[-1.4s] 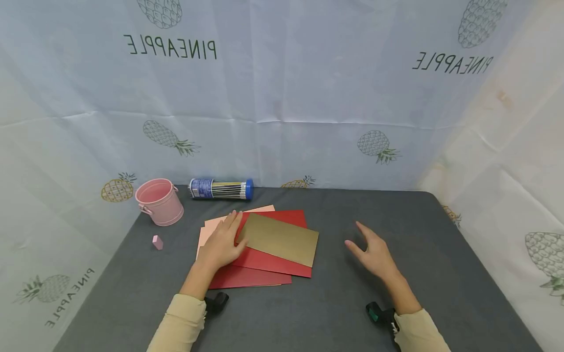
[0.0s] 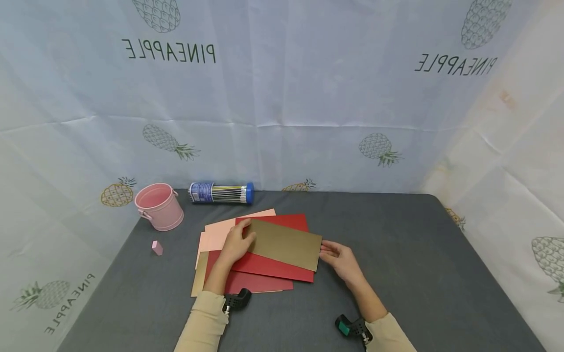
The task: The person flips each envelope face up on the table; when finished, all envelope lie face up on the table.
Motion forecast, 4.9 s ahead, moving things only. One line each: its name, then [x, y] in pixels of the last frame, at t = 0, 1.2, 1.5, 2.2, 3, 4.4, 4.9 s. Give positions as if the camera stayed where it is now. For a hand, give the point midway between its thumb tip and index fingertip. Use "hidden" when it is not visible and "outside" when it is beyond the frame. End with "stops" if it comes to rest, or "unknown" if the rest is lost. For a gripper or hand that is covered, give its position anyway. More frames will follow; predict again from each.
gold envelope: [282, 243] [285, 240] [286, 239] [286, 201] [307, 213] [351, 224] [379, 219]
left hand: [251, 227] [249, 223] [248, 222] [303, 218] [270, 213] [319, 219] [350, 212]
right hand: [321, 250] [325, 245] [326, 241] [314, 212] [318, 218] [386, 219] [410, 214]

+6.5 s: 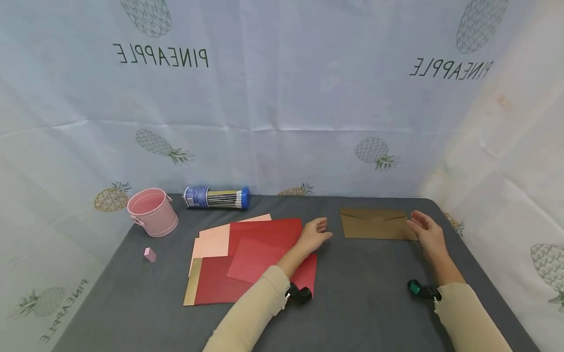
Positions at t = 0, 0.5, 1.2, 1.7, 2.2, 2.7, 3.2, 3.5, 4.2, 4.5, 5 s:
bright red envelope: [270, 264] [270, 264] [270, 264] [275, 260] [273, 254] [275, 253] [277, 244] [283, 221] [296, 209] [301, 221] [298, 226]
left hand: [330, 227] [269, 238] [238, 244] [237, 243] [233, 242] [236, 242] [233, 233] [270, 225] [282, 224] [270, 222] [262, 221]
right hand: [416, 216] [363, 246] [319, 271] [320, 262] [315, 254] [316, 255] [318, 246] [319, 227] [285, 236] [304, 228] [341, 219]

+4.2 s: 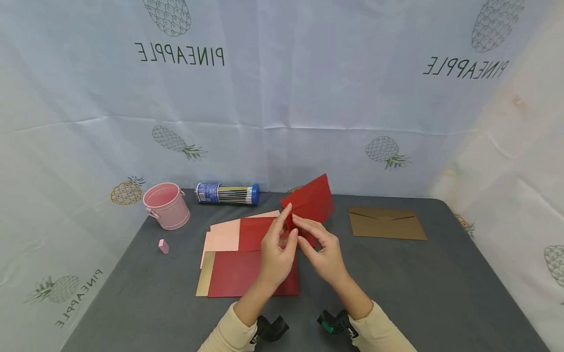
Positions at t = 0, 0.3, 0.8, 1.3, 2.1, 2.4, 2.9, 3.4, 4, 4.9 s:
bright red envelope: [309, 203] [314, 216] [309, 221] [318, 231] [385, 243] [392, 239] stops
left hand: [294, 219] [282, 217] [274, 217] [281, 226] [351, 236] [359, 232] [355, 230] [356, 233] [352, 231] [277, 224]
right hand: [296, 231] [315, 224] [350, 216] [357, 223] [421, 237] [428, 232] [428, 232] [426, 233] [435, 229] [337, 232]

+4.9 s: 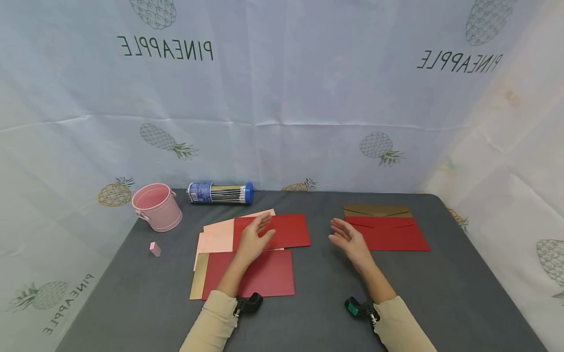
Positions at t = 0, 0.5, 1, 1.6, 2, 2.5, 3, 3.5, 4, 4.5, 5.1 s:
bright red envelope: [271, 232] [271, 232] [271, 231] [277, 228] [278, 227] [279, 227] [285, 209] [297, 195] [308, 213] [306, 218] [308, 225]
left hand: [272, 223] [240, 221] [237, 224] [239, 220] [240, 220] [241, 218] [278, 212] [297, 210] [272, 208] [267, 211] [268, 217]
right hand: [333, 230] [312, 233] [308, 232] [314, 227] [315, 227] [316, 226] [319, 211] [293, 220] [322, 213] [345, 211] [343, 217]

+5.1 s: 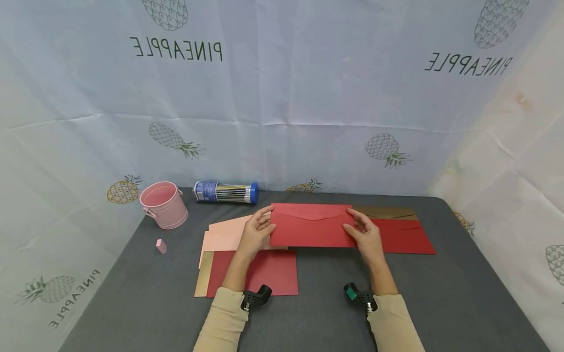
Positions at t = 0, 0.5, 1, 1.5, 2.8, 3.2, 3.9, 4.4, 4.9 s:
bright red envelope: [313, 225] [321, 229] [372, 253] [395, 252] [394, 249] stops
left hand: [274, 216] [284, 220] [332, 245] [357, 245] [362, 246] [361, 246] [330, 236] [254, 242] [221, 253]
right hand: [348, 218] [358, 222] [407, 244] [432, 246] [435, 247] [440, 245] [382, 235] [331, 252] [299, 266]

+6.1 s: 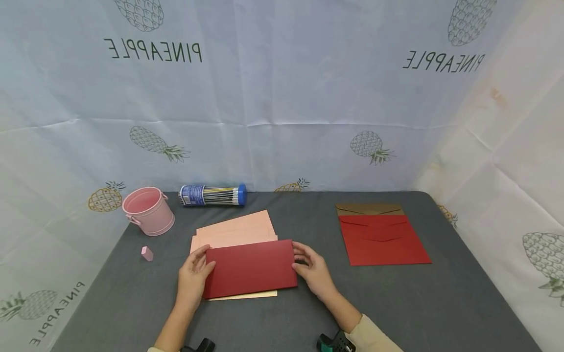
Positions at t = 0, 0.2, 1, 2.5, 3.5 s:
dark red envelope: [250, 268] [254, 267] [261, 260] [288, 208] [291, 227]
left hand: [209, 256] [213, 256] [221, 259] [272, 223] [255, 226]
right hand: [291, 256] [294, 255] [303, 251] [276, 231] [328, 222]

